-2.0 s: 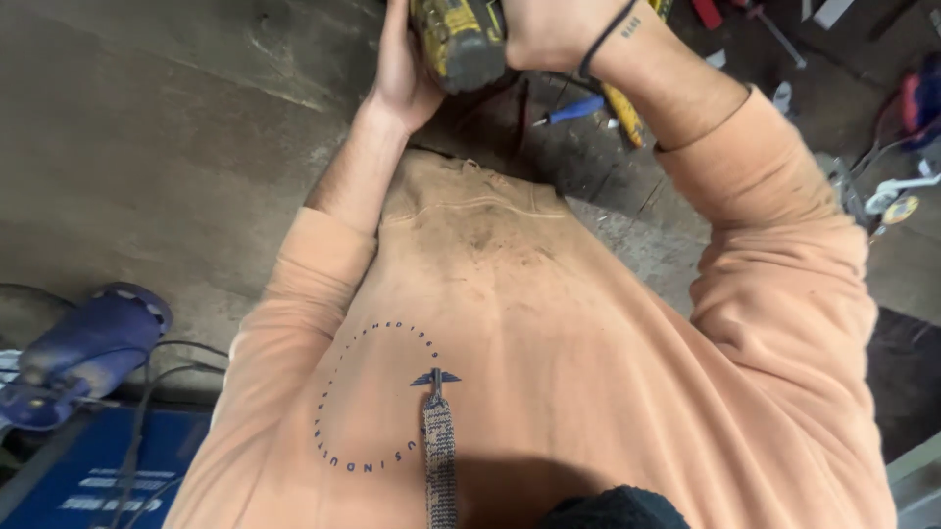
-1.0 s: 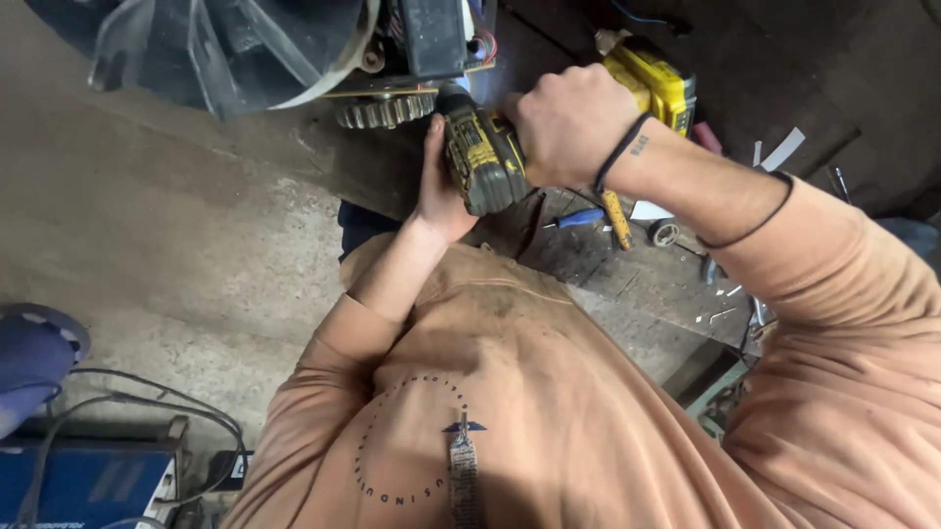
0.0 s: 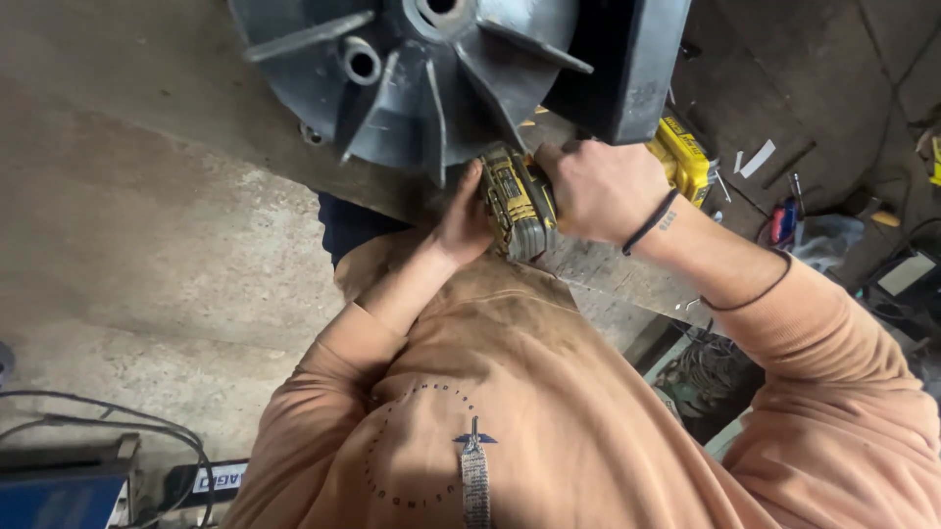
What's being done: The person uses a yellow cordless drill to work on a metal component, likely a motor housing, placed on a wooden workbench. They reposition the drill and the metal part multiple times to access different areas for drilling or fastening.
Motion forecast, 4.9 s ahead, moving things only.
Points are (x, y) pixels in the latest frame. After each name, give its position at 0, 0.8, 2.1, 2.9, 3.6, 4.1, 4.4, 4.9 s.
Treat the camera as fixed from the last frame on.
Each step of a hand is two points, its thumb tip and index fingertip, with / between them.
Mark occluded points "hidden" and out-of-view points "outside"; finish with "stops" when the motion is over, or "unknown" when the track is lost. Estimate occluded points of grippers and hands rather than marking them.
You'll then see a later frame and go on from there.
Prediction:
yellow and black cordless drill: (518, 203) (519, 209) (453, 211) (470, 209) (436, 199) (447, 200) (468, 204) (485, 202)
left hand: (471, 162)/(524, 160) (470, 172)/(506, 175) (415, 187)/(461, 173) (439, 165)/(488, 173) (404, 161)/(456, 161) (418, 154)/(471, 166) (445, 155)/(492, 172) (453, 162)/(497, 167)
right hand: (551, 195)/(556, 166) (518, 186)/(501, 143) (485, 204)/(485, 171) (512, 234)/(502, 177) (475, 219)/(469, 170) (467, 232)/(483, 185) (490, 233)/(509, 193) (513, 215)/(524, 180)

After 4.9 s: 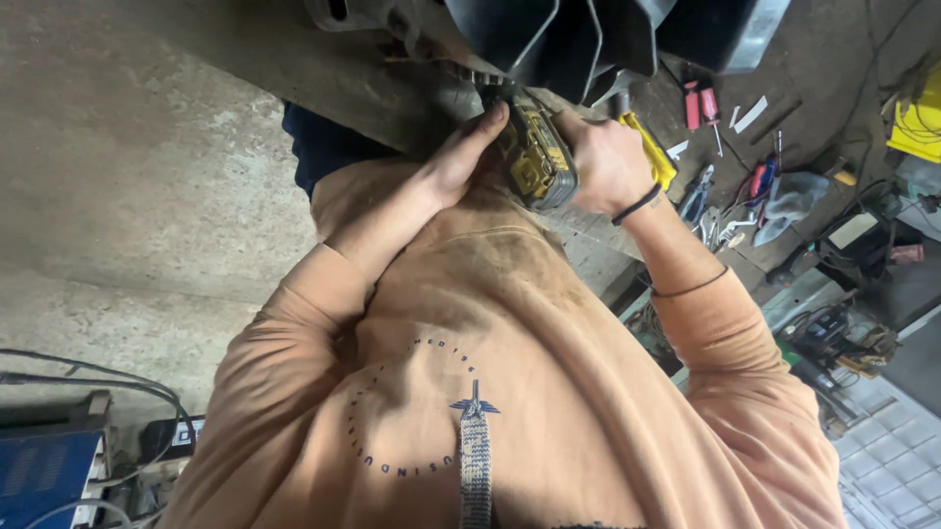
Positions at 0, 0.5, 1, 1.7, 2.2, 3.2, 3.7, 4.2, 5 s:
yellow and black cordless drill: (535, 150) (553, 149) (488, 166) (444, 262) (587, 319) (732, 218) (726, 247) stops
round wire wheel brush: hidden hidden (415, 82) (458, 238) (654, 222) (814, 208) (813, 231) stops
left hand: (498, 109)/(531, 117) (512, 108)/(541, 115) (445, 129)/(478, 118) (391, 211)/(410, 190) (533, 337)/(535, 297) (474, 280)/(474, 258) (324, 229)/(307, 210) (157, 177)/(146, 164) (230, 66)/(229, 16)
right hand: (549, 165)/(560, 130) (569, 157)/(573, 123) (516, 154)/(512, 129) (442, 241)/(448, 213) (556, 295)/(571, 276) (709, 192)/(713, 196) (621, 240)/(643, 239) (501, 189)/(511, 179) (264, 80)/(254, 59)

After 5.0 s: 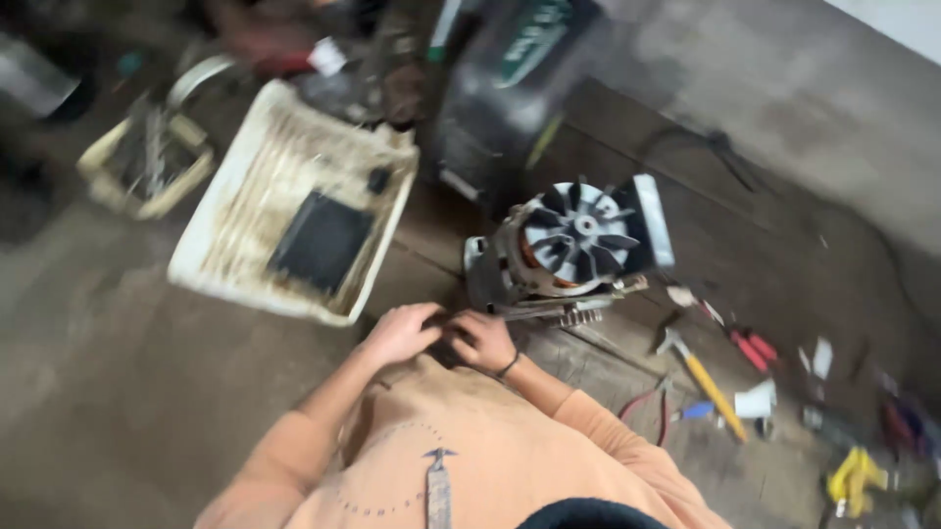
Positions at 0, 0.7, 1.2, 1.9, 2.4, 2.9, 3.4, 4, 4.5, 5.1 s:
left hand: (442, 332)/(444, 314) (449, 302)/(476, 290) (464, 513)/(466, 508) outside outside outside outside outside outside outside
right hand: (455, 337)/(453, 326) (427, 395)/(410, 376) (503, 514)/(514, 502) outside outside outside outside outside unknown

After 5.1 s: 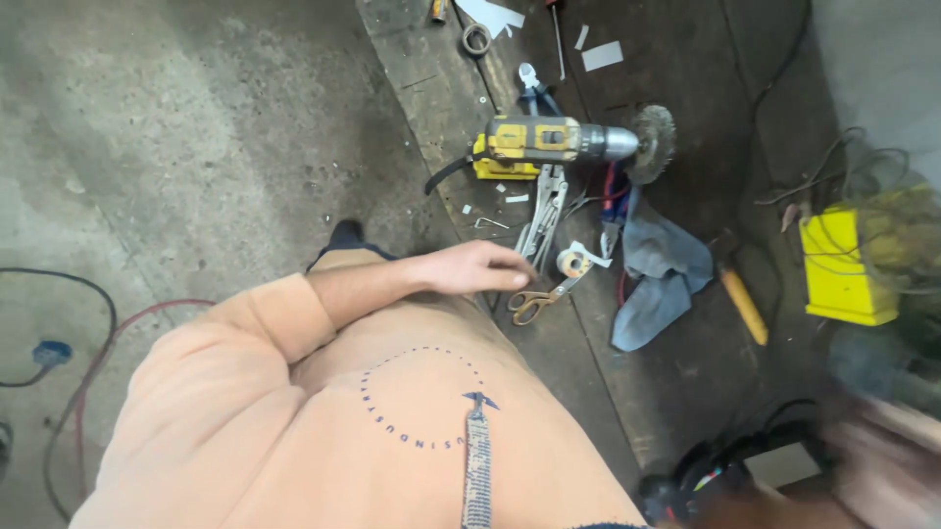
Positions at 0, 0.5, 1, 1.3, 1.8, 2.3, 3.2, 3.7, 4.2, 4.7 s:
yellow and black cordless drill: (538, 140) (538, 140) (525, 164) (450, 179) (469, 208) (485, 285) (504, 315) (494, 332) (561, 259) (724, 156)
round wire wheel brush: (653, 143) (639, 157) (627, 168) (555, 102) (562, 143) (576, 242) (576, 257) (739, 226) (931, 189) (931, 189)
small metal wire brush bit: hidden (433, 172) (377, 87) (452, 96) hidden hidden hidden (556, 225) (613, 166) (721, 123)
left hand: (519, 288)/(530, 280) (419, 169)/(433, 171) (393, 91)/(375, 100) (464, 75)/(457, 99) (522, 144)/(535, 190) (554, 273)/(535, 279) (575, 264)/(567, 294) (589, 205)/(585, 249) (630, 179)/(620, 202) (728, 137)/(715, 145)
right hand: (728, 368)/(753, 340) (437, 218)/(463, 225) (515, 142)/(527, 160) (449, 168)/(470, 169) (447, 195)/(483, 195) (478, 281)/(500, 289) (499, 317)/(489, 293) (483, 315)/(494, 309) (503, 251)/(533, 241) (654, 172)/(667, 175)

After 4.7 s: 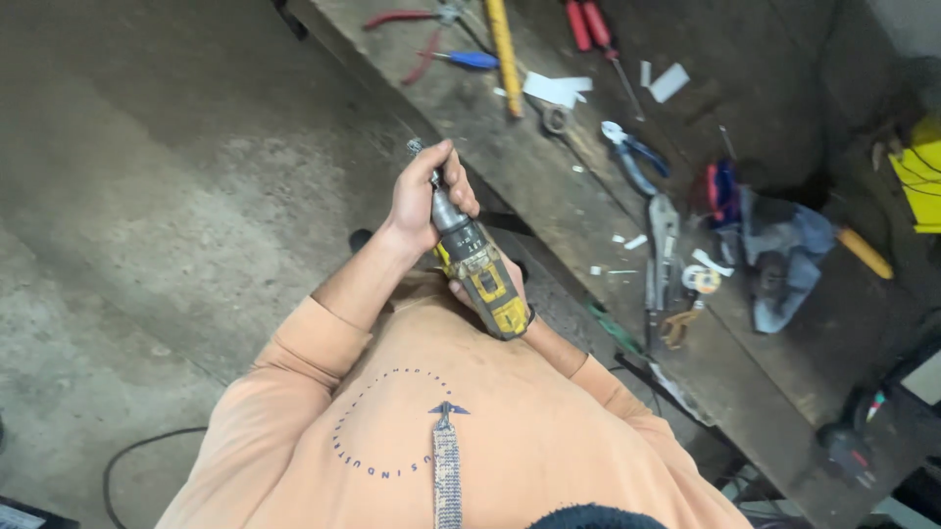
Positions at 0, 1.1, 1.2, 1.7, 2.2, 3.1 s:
yellow and black cordless drill: (482, 279) (457, 229) (456, 236) (259, 432) outside outside
small metal wire brush bit: (416, 148) (417, 60) (441, 62) (237, 286) hidden hidden
left hand: (445, 145)/(448, 182) (450, 50)/(456, 88) (460, 71)/(473, 98) (236, 353)/(256, 346) (54, 520)/(66, 510) outside
right hand: (450, 288)/(461, 247) (447, 202)/(430, 207) (443, 210)/(429, 213) (282, 393)/(274, 387) outside outside

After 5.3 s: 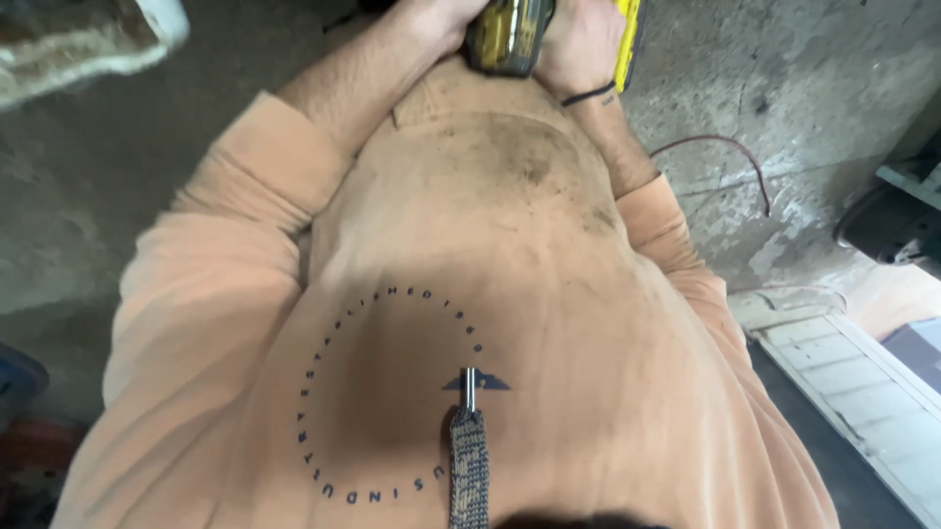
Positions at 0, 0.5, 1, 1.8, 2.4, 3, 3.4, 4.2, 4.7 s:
yellow and black cordless drill: (510, 29) (519, 23) outside outside outside outside outside (527, 27) outside
right hand: (525, 6)/(549, 6) (535, 3)/outside outside outside outside outside outside (523, 8)/outside outside

